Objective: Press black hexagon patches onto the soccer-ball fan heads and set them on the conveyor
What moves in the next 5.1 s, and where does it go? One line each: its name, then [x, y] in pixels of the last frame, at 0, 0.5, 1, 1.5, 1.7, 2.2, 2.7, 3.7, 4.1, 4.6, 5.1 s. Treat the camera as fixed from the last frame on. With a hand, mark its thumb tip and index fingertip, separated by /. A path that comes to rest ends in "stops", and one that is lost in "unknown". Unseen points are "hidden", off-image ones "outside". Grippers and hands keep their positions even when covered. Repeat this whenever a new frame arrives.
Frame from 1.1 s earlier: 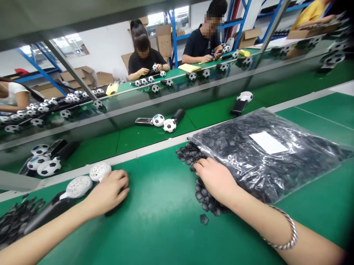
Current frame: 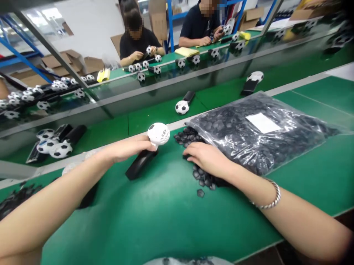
soccer-ball fan with black handle: [150, 146] [152, 161] [161, 167] [165, 166] [166, 171] [158, 169] [156, 170] stops
black hexagon patch: hidden hidden [171, 171] [172, 171] [170, 178] [156, 176] [154, 176] hidden hidden hidden hidden
black hexagon patch: hidden hidden hidden hidden hidden [181, 159] [175, 164] [162, 176] [162, 178] hidden hidden
left hand: [155, 147]/[162, 143] [153, 176]/[149, 151] [172, 175]/[167, 150] [169, 175]/[168, 153] [163, 180]/[170, 156] [150, 171]/[164, 155] [146, 169]/[163, 155] [165, 182]/[164, 157] [165, 185]/[164, 158] [162, 187]/[168, 164] [167, 182]/[169, 164]
right hand: [188, 159]/[184, 158] [183, 157]/[180, 158] [173, 171]/[174, 170] [176, 155]/[176, 149] [188, 148]/[186, 145] [188, 158]/[185, 158] [180, 159]/[177, 159] [162, 178]/[167, 173] [181, 154]/[182, 156] [172, 176]/[170, 176] [167, 177]/[170, 176]

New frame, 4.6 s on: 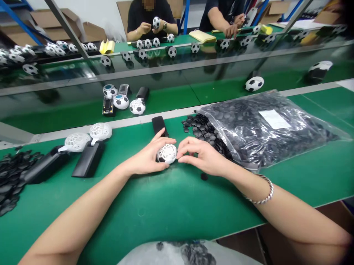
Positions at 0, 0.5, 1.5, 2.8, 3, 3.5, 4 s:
soccer-ball fan with black handle: [165, 149] [166, 148] [165, 146] [165, 147] [158, 133] [121, 95] [154, 96]
soccer-ball fan with black handle: [122, 99] [122, 99] [122, 99] [122, 99] [122, 99] [166, 86] [179, 132]
black hexagon patch: [177, 159] [173, 157] [157, 157] hidden hidden hidden hidden
left hand: [168, 166]/[177, 145] [174, 162]/[177, 146] [163, 163]/[170, 145] [166, 157]/[171, 147] [155, 142]/[157, 130] [128, 106]/[123, 100] [165, 145]/[173, 117]
right hand: [180, 156]/[178, 156] [175, 157]/[178, 157] [191, 140]/[187, 140] [167, 155]/[171, 155] [172, 123]/[173, 117] [168, 101]/[165, 88] [189, 116]/[176, 122]

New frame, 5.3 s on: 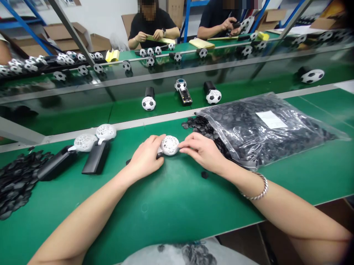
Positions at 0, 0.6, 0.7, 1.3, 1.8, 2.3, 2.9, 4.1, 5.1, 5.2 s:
black hexagon patch: [179, 149] [173, 154] [174, 155] [173, 154] [169, 156] [164, 154] [162, 155] hidden hidden hidden
black hexagon patch: hidden hidden hidden hidden hidden [181, 149] [177, 154] [173, 154] [161, 159] [161, 160]
left hand: [161, 156]/[167, 137] [174, 158]/[170, 138] [174, 158]/[170, 138] [174, 156]/[170, 141] [160, 153]/[171, 138] [156, 149]/[173, 138] [157, 152]/[174, 139] [174, 158]/[174, 139] [164, 162]/[174, 146] [164, 163]/[175, 147]
right hand: [182, 150]/[178, 148] [176, 154]/[177, 155] [177, 155]/[178, 156] [175, 155]/[175, 142] [183, 127]/[183, 127] [185, 149]/[180, 149] [181, 154]/[176, 153] [174, 153]/[177, 146] [184, 147]/[178, 148] [181, 150]/[175, 151]

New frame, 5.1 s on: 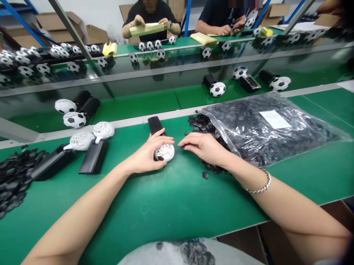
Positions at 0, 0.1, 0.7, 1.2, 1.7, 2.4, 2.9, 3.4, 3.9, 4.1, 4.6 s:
soccer-ball fan with black handle: [163, 148] [164, 149] [165, 148] [166, 148] [166, 146] [165, 147] [160, 150] [169, 99] [185, 85] stops
soccer-ball fan with black handle: [70, 104] [70, 104] [70, 104] [70, 104] [70, 104] [70, 104] [70, 104] [116, 94] [122, 88] [119, 90] [163, 151]
black hexagon patch: hidden [175, 149] [172, 156] [172, 158] hidden hidden hidden hidden hidden hidden hidden
left hand: [164, 162]/[174, 145] [164, 163]/[175, 147] [174, 161]/[178, 149] [175, 164]/[175, 148] [161, 161]/[171, 141] [172, 159]/[173, 146] [170, 158]/[172, 146] [128, 107]/[123, 95] [129, 93]/[121, 83] [126, 99]/[121, 83] [167, 168]/[174, 143]
right hand: [185, 147]/[178, 147] [181, 150]/[175, 151] [174, 157]/[174, 156] [186, 134]/[186, 133] [190, 135]/[185, 136] [172, 154]/[171, 155] [171, 155]/[172, 142] [181, 109]/[183, 100] [188, 112]/[186, 107] [194, 139]/[191, 138] [191, 140]/[189, 142]

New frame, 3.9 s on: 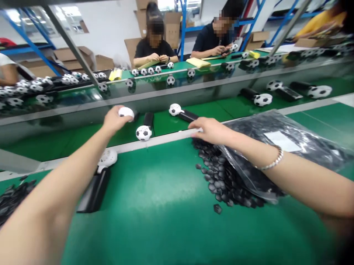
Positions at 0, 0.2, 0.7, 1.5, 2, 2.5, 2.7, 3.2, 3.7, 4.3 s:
soccer-ball fan with black handle: [127, 114] [124, 121] [170, 189] [178, 208] [176, 190] stops
black hexagon patch: hidden hidden hidden [188, 192] [181, 190] [180, 187] [180, 189] hidden hidden hidden
left hand: [133, 118]/[125, 108] [131, 128]/[126, 113] [174, 202]/[180, 172] [177, 201]/[183, 174] [180, 194]/[180, 164] [182, 191]/[180, 165] [181, 192]/[180, 165] [181, 192]/[175, 163] [180, 193]/[174, 164] [184, 193]/[175, 165]
right hand: [192, 135]/[189, 130] [200, 164]/[197, 163] [198, 166]/[195, 168] [192, 193]/[192, 193] [184, 192]/[186, 191] [183, 189]/[189, 181] [183, 191]/[188, 180] [183, 194]/[181, 192] [190, 189]/[182, 191] [184, 193]/[181, 193]

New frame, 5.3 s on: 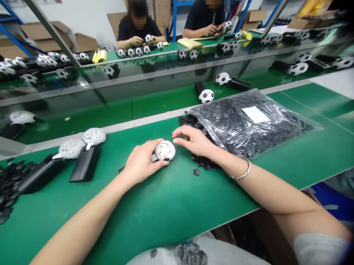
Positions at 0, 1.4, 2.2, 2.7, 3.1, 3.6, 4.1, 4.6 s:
black hexagon patch: [166, 159] [153, 155] hidden hidden hidden hidden hidden hidden
black hexagon patch: hidden [163, 156] [164, 156] [155, 160] hidden hidden hidden hidden
left hand: [165, 160]/[164, 141] [166, 160]/[162, 139] [167, 162]/[162, 141] [161, 165]/[167, 146] [167, 161]/[169, 148] [168, 164]/[167, 147] [157, 164]/[164, 145] [161, 162]/[163, 144]
right hand: [174, 141]/[174, 138] [164, 156]/[164, 143] [179, 133]/[180, 132] [171, 153]/[170, 154] [165, 158]/[167, 155] [189, 146]/[188, 144] [177, 151]/[169, 148] [171, 151]/[168, 152]

